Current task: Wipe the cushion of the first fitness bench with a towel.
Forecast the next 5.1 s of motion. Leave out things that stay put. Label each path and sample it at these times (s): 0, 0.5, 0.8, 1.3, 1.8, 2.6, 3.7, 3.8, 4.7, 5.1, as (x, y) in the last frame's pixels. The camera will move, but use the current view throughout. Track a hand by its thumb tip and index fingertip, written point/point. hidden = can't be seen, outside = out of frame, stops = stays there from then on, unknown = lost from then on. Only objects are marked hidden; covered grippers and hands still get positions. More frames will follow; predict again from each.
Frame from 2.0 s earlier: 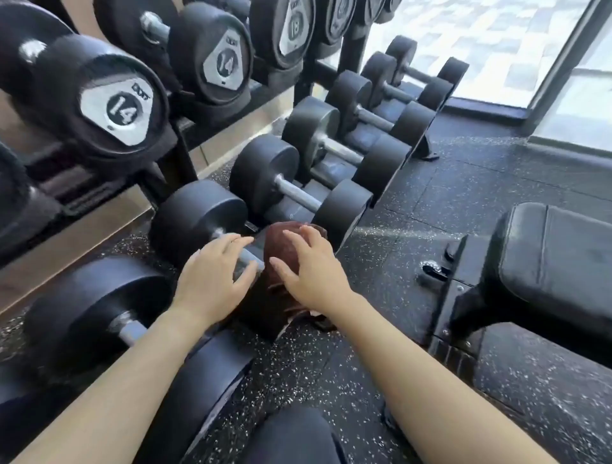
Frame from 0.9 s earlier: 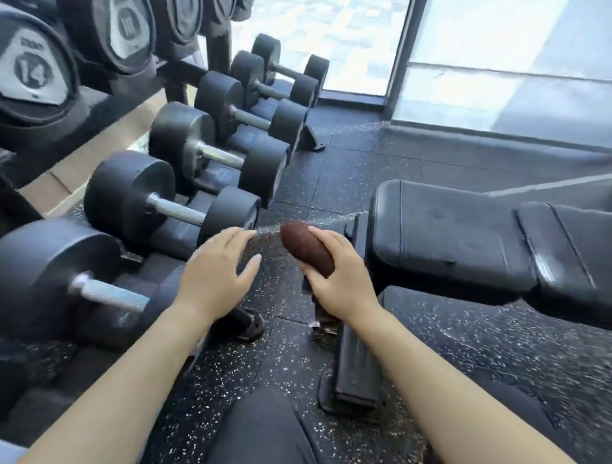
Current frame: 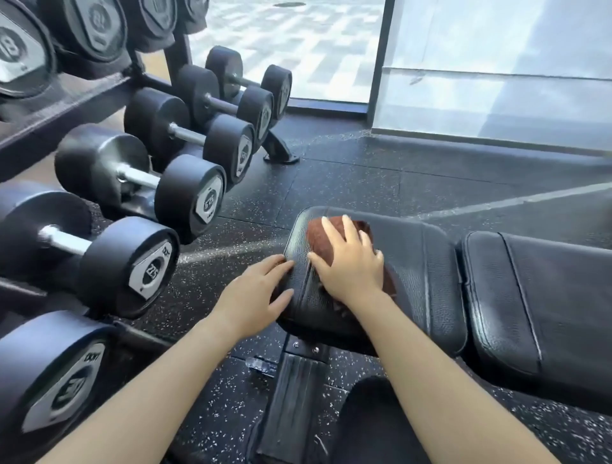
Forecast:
brown towel: (325, 243) (320, 237) (324, 251) (311, 269) (289, 237) (367, 271) (400, 270) (414, 286) (416, 232) (421, 294)
left hand: (293, 289)/(292, 257) (295, 281)/(294, 248) (296, 281)/(294, 247) (279, 288)/(282, 257) (260, 276)/(264, 252) (339, 270)/(341, 248) (362, 271)/(366, 250) (362, 272)/(367, 250) (386, 273)/(387, 250) (384, 273)/(384, 252)
right hand: (310, 252)/(325, 217) (310, 242)/(324, 210) (314, 257)/(330, 224) (298, 281)/(312, 247) (279, 247)/(290, 216) (355, 279)/(376, 246) (389, 274)/(410, 243) (398, 291)/(423, 261) (406, 234)/(428, 208) (407, 304)/(431, 270)

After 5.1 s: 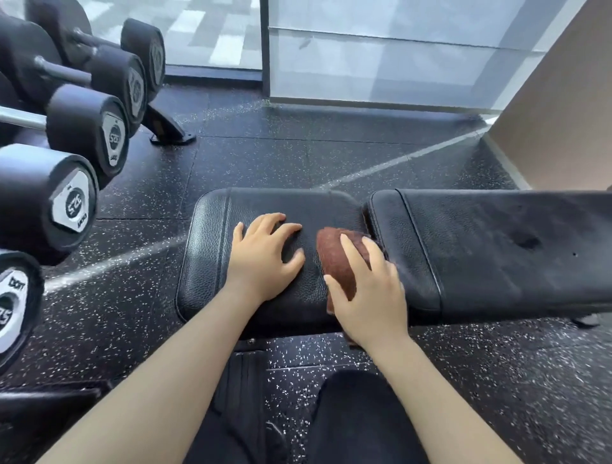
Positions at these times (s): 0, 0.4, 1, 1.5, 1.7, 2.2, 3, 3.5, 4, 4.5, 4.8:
brown towel: (338, 262) (329, 291) (285, 303) (311, 295) (314, 301) (399, 266) (405, 261) (393, 221) (384, 195) (392, 203) (415, 218)
left hand: (301, 249)/(298, 226) (298, 249)/(299, 227) (260, 262)/(272, 242) (259, 263)/(272, 243) (260, 263)/(272, 242) (342, 266)/(343, 243) (353, 257)/(342, 233) (355, 232)/(342, 209) (364, 227)/(354, 202) (365, 229)/(356, 205) (364, 229)/(356, 208)
right hand: (327, 275)/(344, 237) (316, 301)/(338, 267) (265, 323)/(292, 284) (299, 305)/(325, 272) (304, 312)/(322, 276) (390, 273)/(403, 240) (400, 268)/(407, 229) (385, 227)/(395, 194) (378, 195)/(385, 171) (387, 201)/(392, 177) (411, 221)/(414, 191)

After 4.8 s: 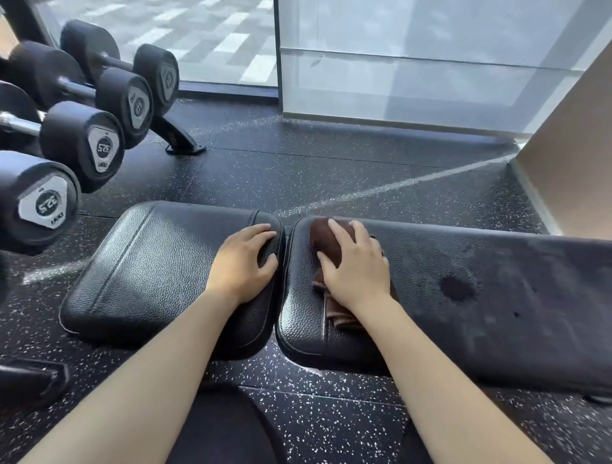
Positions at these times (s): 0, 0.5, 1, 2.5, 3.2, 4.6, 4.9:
brown towel: (327, 249) (361, 275) (396, 294) (387, 266) (411, 281) (480, 270) (461, 222)
left hand: (274, 254)/(273, 232) (310, 268)/(313, 250) (337, 277)/(334, 253) (352, 261)/(344, 235) (353, 268)/(354, 247) (439, 267)/(435, 248) (440, 266)/(435, 247)
right hand: (320, 252)/(331, 220) (355, 278)/(371, 247) (386, 299)/(406, 268) (378, 272)/(388, 241) (399, 283)/(415, 252) (474, 270)/(485, 243) (458, 224)/(471, 205)

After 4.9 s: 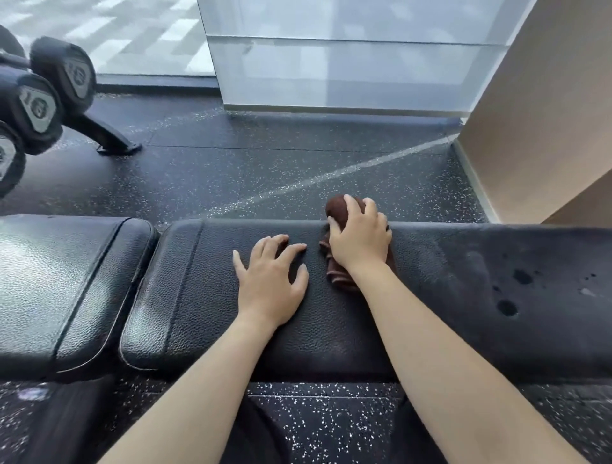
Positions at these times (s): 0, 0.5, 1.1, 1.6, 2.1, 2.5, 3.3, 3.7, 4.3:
brown towel: (338, 216) (345, 308) (391, 324) (374, 330) (403, 261) (403, 259) (410, 217) (465, 261) (451, 218)
left hand: (304, 265)/(304, 245) (296, 272)/(303, 252) (279, 288)/(287, 261) (277, 292)/(284, 266) (344, 276)/(337, 250) (359, 265)/(351, 239) (385, 250)/(378, 226) (389, 250)/(384, 226) (422, 247)/(408, 226)
right hand: (331, 218)/(348, 197) (336, 315)/(351, 277) (381, 331)/(405, 299) (366, 342)/(382, 304) (398, 261)/(409, 232) (398, 259)/(410, 230) (408, 217)/(420, 198) (460, 264)/(472, 237) (448, 218)/(460, 198)

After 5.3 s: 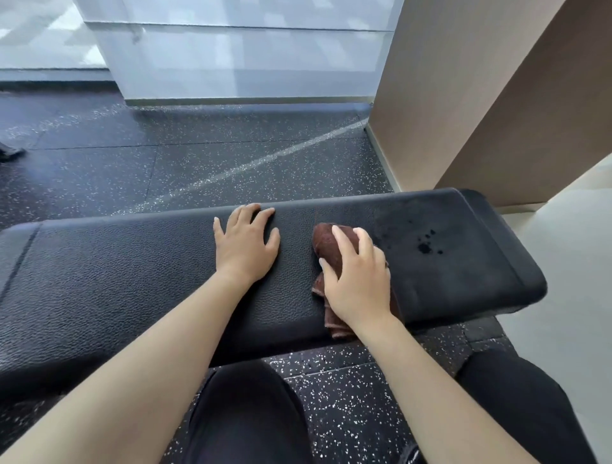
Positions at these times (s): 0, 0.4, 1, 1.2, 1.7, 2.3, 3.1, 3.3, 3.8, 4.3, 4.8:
brown towel: (331, 255) (323, 245) (360, 226) (378, 246) (379, 231) (411, 283) (474, 269) (447, 253) (424, 228) (418, 214) (485, 241)
left hand: (276, 227)/(270, 207) (272, 257)/(268, 231) (310, 257)/(300, 232) (325, 245)/(319, 221) (338, 238)/(330, 218) (337, 242)/(330, 220) (347, 247)/(341, 226) (394, 262)/(378, 238) (396, 261)/(377, 234) (398, 233)/(379, 209) (429, 228)/(412, 205)
right hand: (322, 259)/(337, 227) (317, 248)/(329, 220) (357, 227)/(367, 199) (374, 250)/(380, 220) (376, 233)/(383, 204) (404, 287)/(421, 258) (468, 272)/(478, 246) (445, 254)/(446, 225) (423, 229)/(425, 202) (415, 214)/(423, 189) (476, 242)/(487, 215)

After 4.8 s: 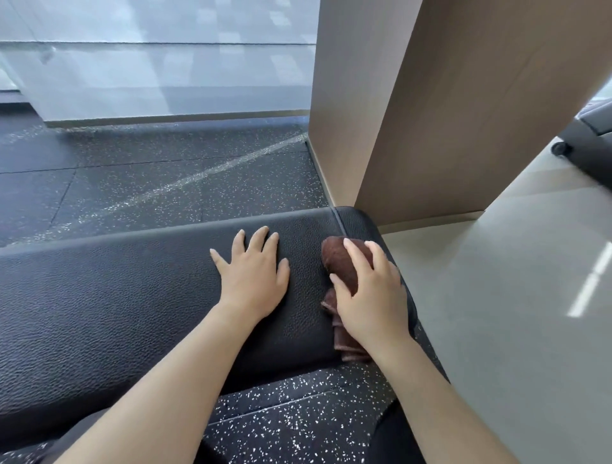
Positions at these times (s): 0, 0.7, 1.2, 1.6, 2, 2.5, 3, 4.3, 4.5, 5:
brown towel: (343, 270) (345, 262) (348, 228) (382, 264) (380, 280) (354, 291) (306, 252) (292, 206) (280, 208) (191, 219)
left hand: (286, 256)/(274, 229) (285, 264)/(277, 236) (326, 284)/(321, 253) (327, 286)/(319, 254) (327, 286)/(319, 255) (298, 283)/(293, 252) (265, 283)/(259, 247) (244, 252)/(248, 234) (237, 249)/(244, 232) (148, 239)/(148, 236)
right hand: (332, 272)/(346, 239) (335, 261)/(350, 232) (340, 230)/(354, 203) (373, 262)/(389, 236) (371, 282)/(385, 248) (345, 291)/(359, 260) (291, 252)/(306, 218) (283, 204)/(293, 193) (271, 205)/(282, 195) (180, 217)/(199, 208)

